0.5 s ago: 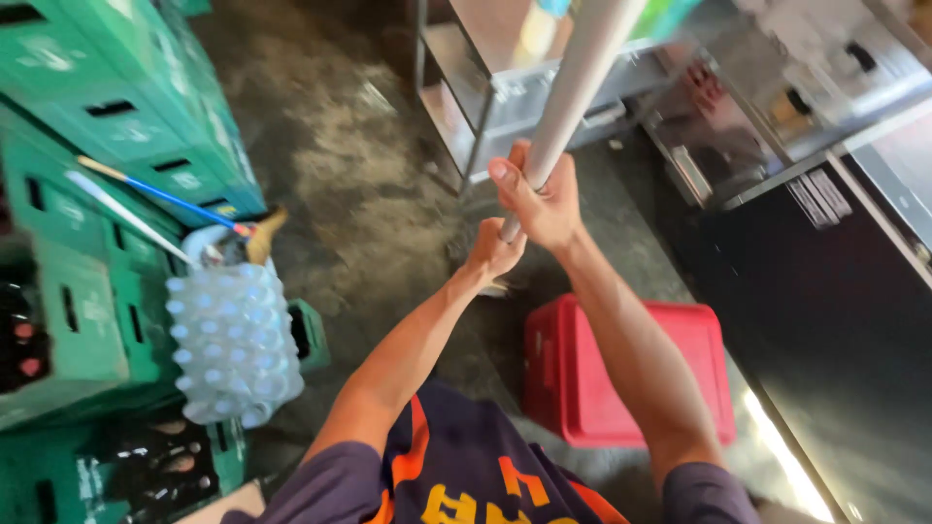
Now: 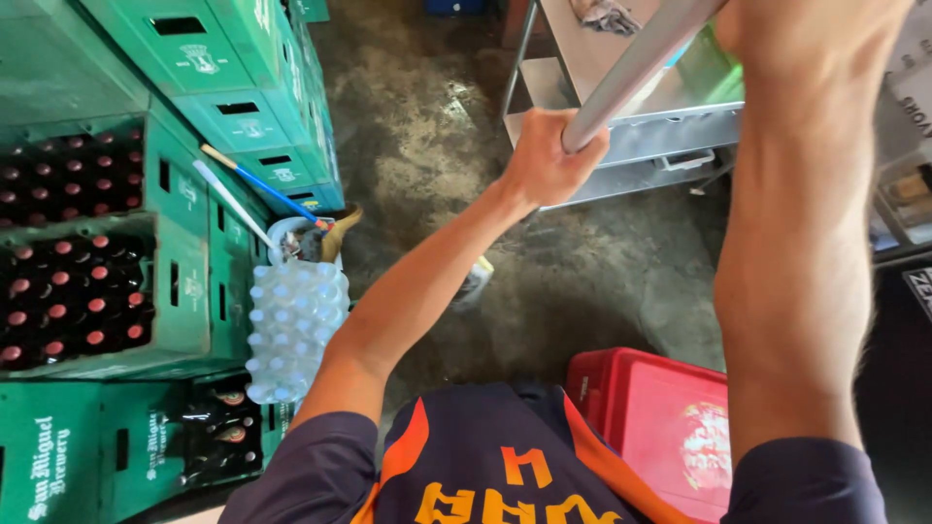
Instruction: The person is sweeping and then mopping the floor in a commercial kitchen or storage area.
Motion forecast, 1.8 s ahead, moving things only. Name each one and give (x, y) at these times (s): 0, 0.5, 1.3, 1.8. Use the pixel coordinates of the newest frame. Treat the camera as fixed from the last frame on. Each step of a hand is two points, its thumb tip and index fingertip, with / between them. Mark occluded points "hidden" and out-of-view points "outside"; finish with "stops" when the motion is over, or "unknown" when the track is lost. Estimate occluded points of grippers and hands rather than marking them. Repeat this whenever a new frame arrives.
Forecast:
string mop with gray metal handle: (590, 124) outside outside outside
left hand: (606, 129)/(585, 152) outside outside outside
right hand: outside/(608, 3) outside outside outside

